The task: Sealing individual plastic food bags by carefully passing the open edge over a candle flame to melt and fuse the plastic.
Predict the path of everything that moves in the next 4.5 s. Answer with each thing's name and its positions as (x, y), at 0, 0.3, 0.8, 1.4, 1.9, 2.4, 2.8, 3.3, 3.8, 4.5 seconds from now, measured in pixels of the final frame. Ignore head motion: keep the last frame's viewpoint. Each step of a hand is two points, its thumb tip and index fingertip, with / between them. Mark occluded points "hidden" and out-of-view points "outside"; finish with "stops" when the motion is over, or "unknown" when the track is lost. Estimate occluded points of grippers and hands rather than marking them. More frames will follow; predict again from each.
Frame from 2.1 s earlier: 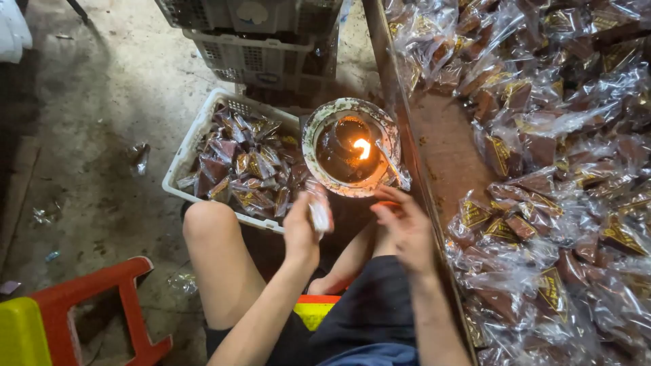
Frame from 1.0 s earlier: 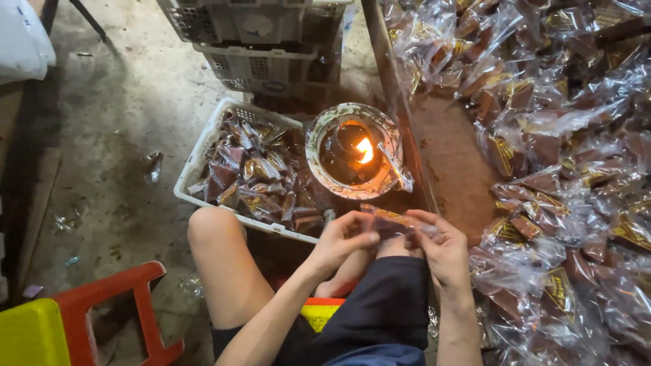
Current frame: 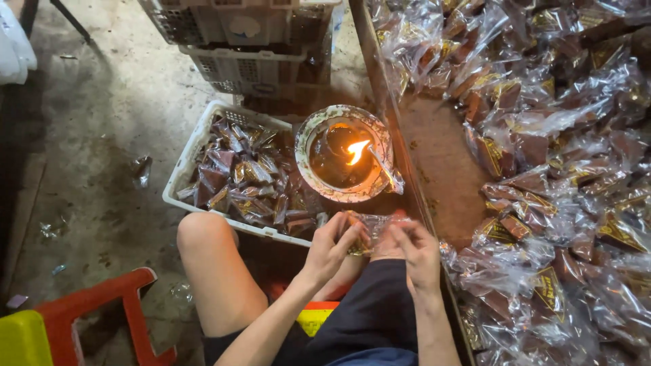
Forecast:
brown triangular snack in clear bag: (368, 233) (378, 262) (368, 247) (355, 239) (353, 224) (351, 198) (339, 241) hidden hidden hidden
left hand: (369, 225)/(363, 236) (371, 239)/(354, 266) (369, 254)/(371, 257) (355, 233)/(356, 224) (353, 222)/(362, 209) (337, 221)/(353, 242) (328, 223)/(338, 224) (311, 255)/(324, 251) (500, 299)/(511, 267) (470, 311)/(493, 269)
right hand: (394, 226)/(394, 227) (400, 220)/(389, 233) (395, 230)/(391, 230) (375, 228)/(387, 237) (354, 219)/(344, 225) (351, 178)/(343, 188) (339, 216)/(333, 192) (602, 114)/(628, 107) (600, 150)/(599, 139) (535, 205)/(533, 170)

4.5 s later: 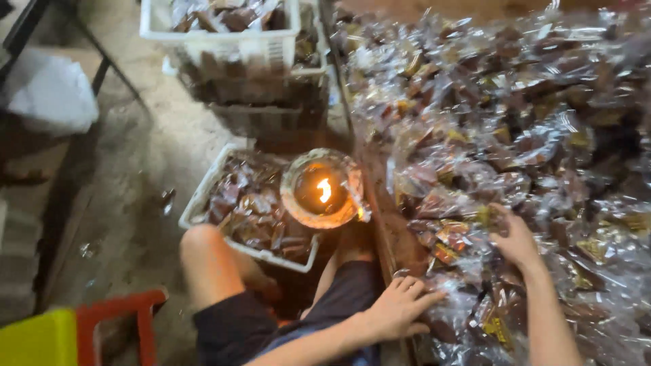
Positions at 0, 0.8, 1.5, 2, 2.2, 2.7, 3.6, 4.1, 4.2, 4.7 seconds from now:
brown triangular snack in clear bag: hidden (313, 253) (328, 260) (330, 284) (326, 297) (316, 280) (311, 257) (318, 240) (305, 256) hidden
brown triangular snack in clear bag: hidden (378, 181) (378, 181) (378, 181) (378, 181) (378, 181) (378, 181) (378, 181) (378, 181) (391, 189)
left hand: (426, 331)/(443, 292) (332, 262)/(334, 250) (319, 264)/(313, 247) (324, 267)/(322, 280) (327, 291)/(330, 295) (327, 283)/(329, 277) (311, 242)/(318, 254) (306, 241)/(316, 245) (301, 244)/(310, 249) (269, 261)/(290, 260)
right hand: (490, 237)/(488, 205) (338, 276)/(319, 242) (358, 252)/(352, 264) (341, 243)/(327, 242) (328, 254)/(314, 254) (321, 274)/(320, 269) (314, 239)/(309, 237) (316, 217)/(306, 227) (298, 248)/(298, 249) (411, 197)/(406, 194)

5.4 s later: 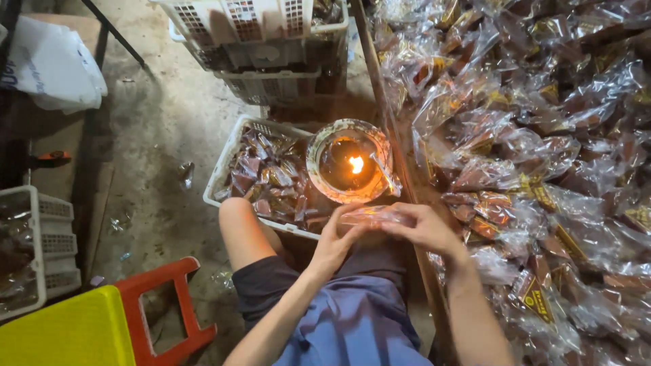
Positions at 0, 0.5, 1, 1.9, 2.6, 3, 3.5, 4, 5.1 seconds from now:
brown triangular snack in clear bag: (372, 218) (355, 273) (358, 257) (343, 234) (354, 209) (343, 231) hidden hidden hidden
brown triangular snack in clear bag: (434, 148) (434, 148) (434, 148) (434, 148) (434, 148) (434, 148) (433, 154) (399, 197) (361, 255)
left hand: (368, 226)/(361, 202) (358, 265)/(360, 265) (353, 254)/(355, 256) (338, 223)/(338, 220) (318, 204)/(332, 199) (333, 219)/(345, 220) (295, 219)/(320, 222) (353, 226)/(355, 213) (362, 253)/(365, 248)
right hand: (381, 227)/(378, 216) (357, 234)/(358, 246) (375, 204)/(368, 217) (361, 218)/(360, 215) (348, 192)/(345, 199) (331, 211)/(333, 218) (420, 172)/(433, 148) (412, 194)/(418, 187) (378, 246)/(369, 240)

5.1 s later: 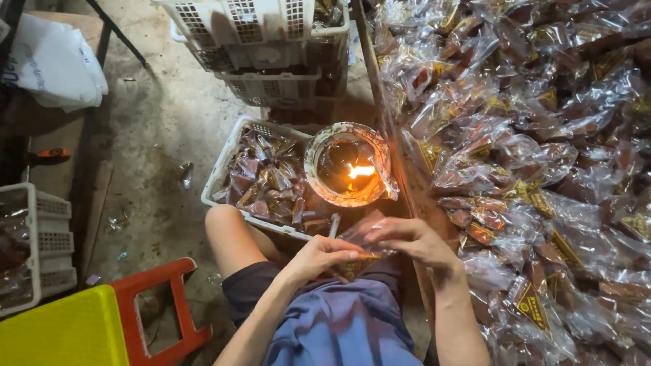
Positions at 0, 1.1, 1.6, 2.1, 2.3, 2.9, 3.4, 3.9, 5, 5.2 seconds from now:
brown triangular snack in clear bag: (356, 256) (340, 232) (348, 210) (294, 194) hidden hidden hidden hidden hidden hidden
brown triangular snack in clear bag: (427, 155) (427, 155) (427, 155) (427, 155) (425, 155) (360, 240) (367, 272) (349, 236) (349, 206) (336, 225)
left hand: (358, 255)/(362, 250) (332, 194)/(340, 189) (339, 217)/(347, 225) (291, 211)/(306, 209) (296, 214)/(314, 210) (362, 227)/(360, 220) (367, 272)/(375, 276) (348, 236)/(349, 217) (338, 217)/(356, 231) (327, 218)/(336, 217)
right hand: (373, 247)/(365, 242) (333, 222)/(331, 235) (353, 187)/(343, 202) (398, 164)/(396, 154) (419, 165)/(426, 144) (372, 226)/(372, 211) (355, 233)/(359, 229) (374, 224)/(376, 232) (346, 186)/(340, 193) (332, 212)/(330, 214)

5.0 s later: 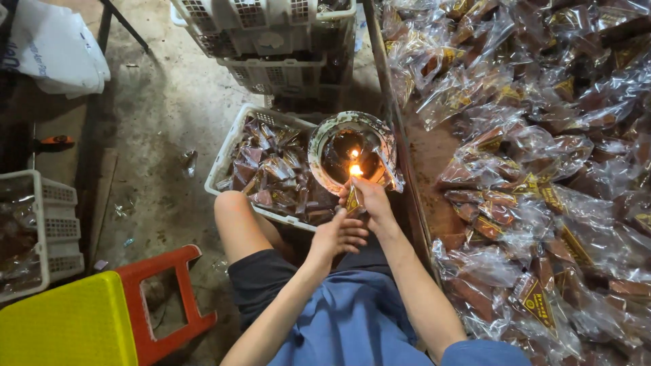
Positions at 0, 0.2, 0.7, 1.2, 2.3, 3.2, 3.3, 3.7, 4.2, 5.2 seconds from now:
brown triangular snack in clear bag: (354, 198) (341, 218) (290, 179) hidden hidden hidden hidden hidden hidden hidden
brown triangular snack in clear bag: (468, 174) (468, 174) (430, 198) (389, 223) (362, 272) (350, 229) (345, 224) (348, 207) (336, 220) hidden
left hand: (342, 209)/(361, 223) (331, 210)/(341, 209) (294, 205)/(318, 207) (370, 239)/(346, 195) (366, 267)/(358, 272) (347, 220)/(344, 211) (337, 212)/(338, 211) (329, 204)/(353, 217) (328, 202)/(338, 211) (303, 225)/(317, 225)
right hand: (352, 177)/(345, 185) (336, 204)/(335, 207) (434, 190)/(442, 165) (401, 219)/(404, 216) (355, 240)/(355, 253) (366, 216)/(371, 211) (359, 215)/(352, 202) (349, 177)/(346, 179) (340, 207)/(351, 213) (476, 172)/(493, 134)

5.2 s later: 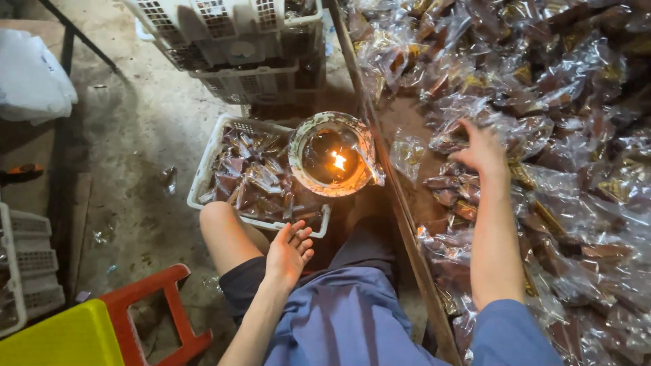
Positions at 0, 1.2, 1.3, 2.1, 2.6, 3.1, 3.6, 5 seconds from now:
brown triangular snack in clear bag: hidden (339, 237) (341, 246) (341, 289) (334, 304) (321, 272) (320, 260) (333, 199)
left hand: (289, 226)/(303, 224) (318, 217)/(336, 210) (337, 257)/(340, 219) (339, 279)/(342, 273) (304, 270)/(340, 293) (330, 268)/(329, 269) (332, 262)/(333, 254) (324, 219)/(342, 227)
right hand: (449, 158)/(461, 120) (351, 216)/(358, 230) (351, 223)/(362, 244) (361, 258)/(363, 266) (343, 265)/(334, 261) (334, 237)/(319, 231) (333, 243)/(321, 235) (330, 176)/(324, 185)

